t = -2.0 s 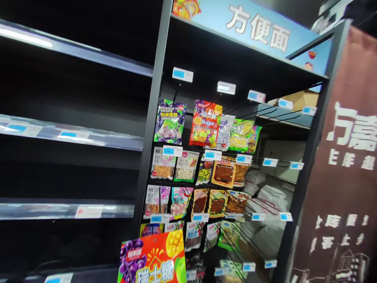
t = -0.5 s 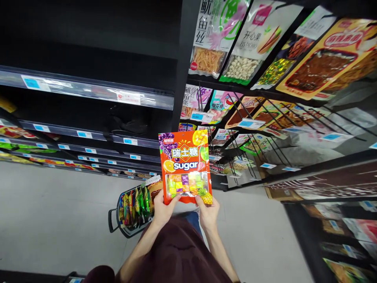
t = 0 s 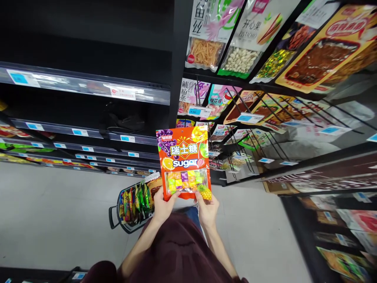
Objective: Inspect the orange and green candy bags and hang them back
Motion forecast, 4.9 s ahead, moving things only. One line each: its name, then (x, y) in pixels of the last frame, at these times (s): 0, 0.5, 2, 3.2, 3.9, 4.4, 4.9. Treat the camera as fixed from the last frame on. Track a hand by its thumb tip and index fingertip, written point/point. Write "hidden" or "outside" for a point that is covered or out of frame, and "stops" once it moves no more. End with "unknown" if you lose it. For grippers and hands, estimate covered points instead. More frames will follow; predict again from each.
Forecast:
orange candy bag: (184, 164) (185, 166) (183, 162) (175, 174) (186, 187) (184, 184) (183, 182)
left hand: (178, 191)/(175, 185) (179, 194)/(175, 187) (176, 189)/(173, 182) (173, 192)/(173, 183) (175, 204)/(176, 195) (172, 202)/(170, 191) (162, 194)/(164, 193)
right hand: (196, 192)/(197, 196) (197, 193)/(198, 189) (195, 189)/(196, 189) (184, 206)/(176, 201) (200, 191)/(201, 183) (194, 193)/(195, 189) (200, 188)/(194, 196)

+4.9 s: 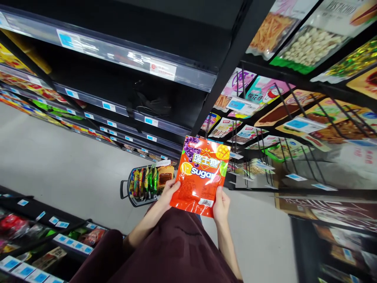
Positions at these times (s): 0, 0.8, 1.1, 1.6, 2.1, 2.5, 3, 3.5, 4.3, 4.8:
left hand: (178, 183)/(178, 182) (183, 181)/(183, 182) (187, 183)/(189, 179) (191, 187)/(190, 179) (195, 192)/(190, 180) (186, 183)/(189, 179) (183, 187)/(188, 182) (185, 191)/(190, 180) (195, 200)/(186, 166) (193, 201)/(186, 167)
right hand: (219, 187)/(209, 192) (217, 187)/(214, 201) (216, 189)/(215, 204) (218, 190)/(214, 203) (218, 191)/(212, 201) (219, 191)/(216, 204) stops

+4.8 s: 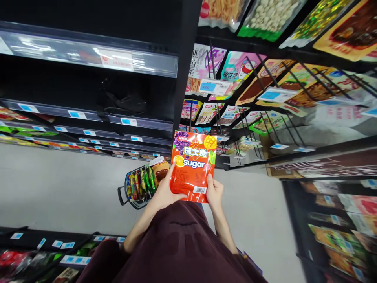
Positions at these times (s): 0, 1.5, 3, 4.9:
orange candy bag: (193, 166) (192, 171) (193, 169) (185, 163)
left hand: (186, 195)/(173, 163) (185, 197)/(172, 167) (184, 193)/(173, 167) (173, 178)/(172, 169)

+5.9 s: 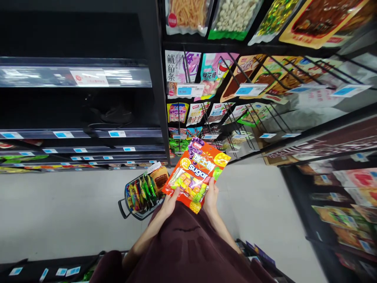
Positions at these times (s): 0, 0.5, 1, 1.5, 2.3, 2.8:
orange candy bag: (196, 174) (196, 173) (192, 175) (193, 175) (190, 175) (186, 172)
left hand: (177, 187)/(179, 180) (181, 191)/(181, 180) (188, 200)/(184, 187) (188, 200)/(183, 187) (187, 200)/(181, 188) (184, 196)/(178, 184)
right hand: (212, 178)/(202, 178) (211, 178)/(203, 177) (207, 178)/(199, 178) (207, 178)/(199, 179) (203, 178)/(197, 178) (198, 179)/(198, 174)

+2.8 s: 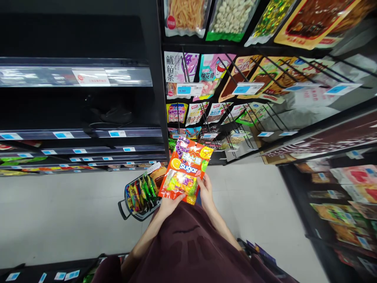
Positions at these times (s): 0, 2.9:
orange candy bag: (186, 171) (198, 171)
left hand: (185, 194)/(179, 183) (189, 199)/(190, 192)
right hand: (198, 177)/(199, 172) (209, 171)/(205, 169)

